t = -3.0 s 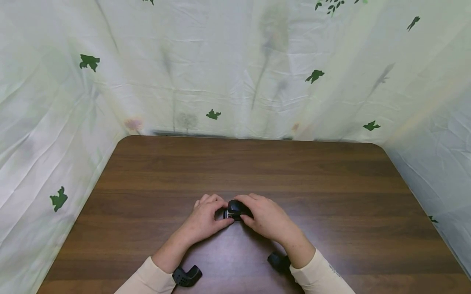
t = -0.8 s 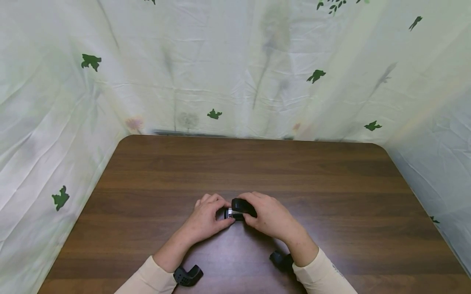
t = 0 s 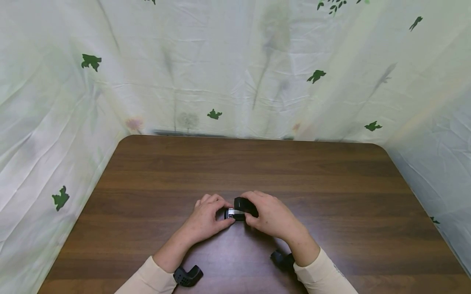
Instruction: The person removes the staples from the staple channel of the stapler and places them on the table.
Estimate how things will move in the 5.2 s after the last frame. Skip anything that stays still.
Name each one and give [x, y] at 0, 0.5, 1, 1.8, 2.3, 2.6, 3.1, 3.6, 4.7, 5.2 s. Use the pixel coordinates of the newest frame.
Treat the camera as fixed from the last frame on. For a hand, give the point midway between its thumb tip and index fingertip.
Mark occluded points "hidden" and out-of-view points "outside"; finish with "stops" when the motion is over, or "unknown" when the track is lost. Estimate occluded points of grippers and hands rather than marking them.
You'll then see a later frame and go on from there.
black stapler: [243, 211] [243, 211] [243, 211] [243, 212] [244, 212] [245, 213] [249, 214] [251, 214] stops

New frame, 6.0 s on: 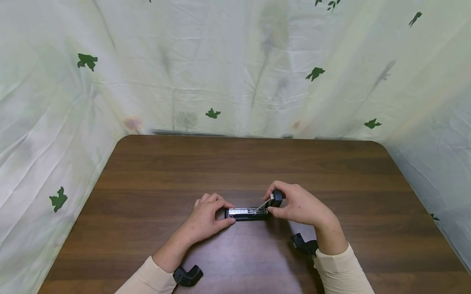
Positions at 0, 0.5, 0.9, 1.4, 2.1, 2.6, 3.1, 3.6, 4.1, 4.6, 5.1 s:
black stapler: [254, 213] [254, 213] [253, 214] [255, 214] [261, 213] [265, 211] [265, 211] [261, 211] [255, 213] [251, 214] [249, 214]
right hand: [261, 205] [259, 206] [256, 206] [260, 206] [271, 205] [284, 205] [282, 205] [260, 204] [251, 210] [249, 213] [245, 214]

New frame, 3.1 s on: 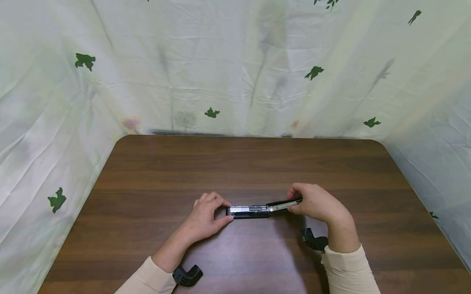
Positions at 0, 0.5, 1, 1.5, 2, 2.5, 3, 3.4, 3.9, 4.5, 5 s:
black stapler: [265, 211] [261, 211] [254, 213] [251, 213] [249, 214] [247, 215] [243, 216] stops
right hand: [281, 204] [259, 203] [251, 209] [248, 213] [244, 214] [243, 213] [240, 211] [240, 212] [242, 211] [242, 212] [241, 216]

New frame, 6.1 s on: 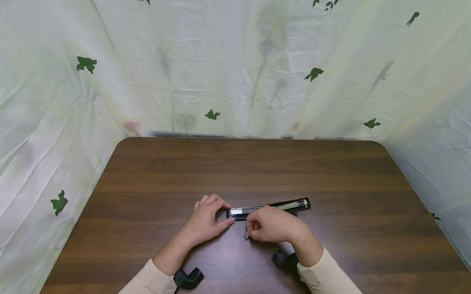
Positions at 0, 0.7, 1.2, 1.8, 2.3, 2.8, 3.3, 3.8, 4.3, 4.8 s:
black stapler: [263, 207] [263, 207] [262, 207] [247, 214] [244, 215] stops
right hand: [245, 233] [249, 231] [250, 231] [245, 226] [242, 219] [241, 215] stops

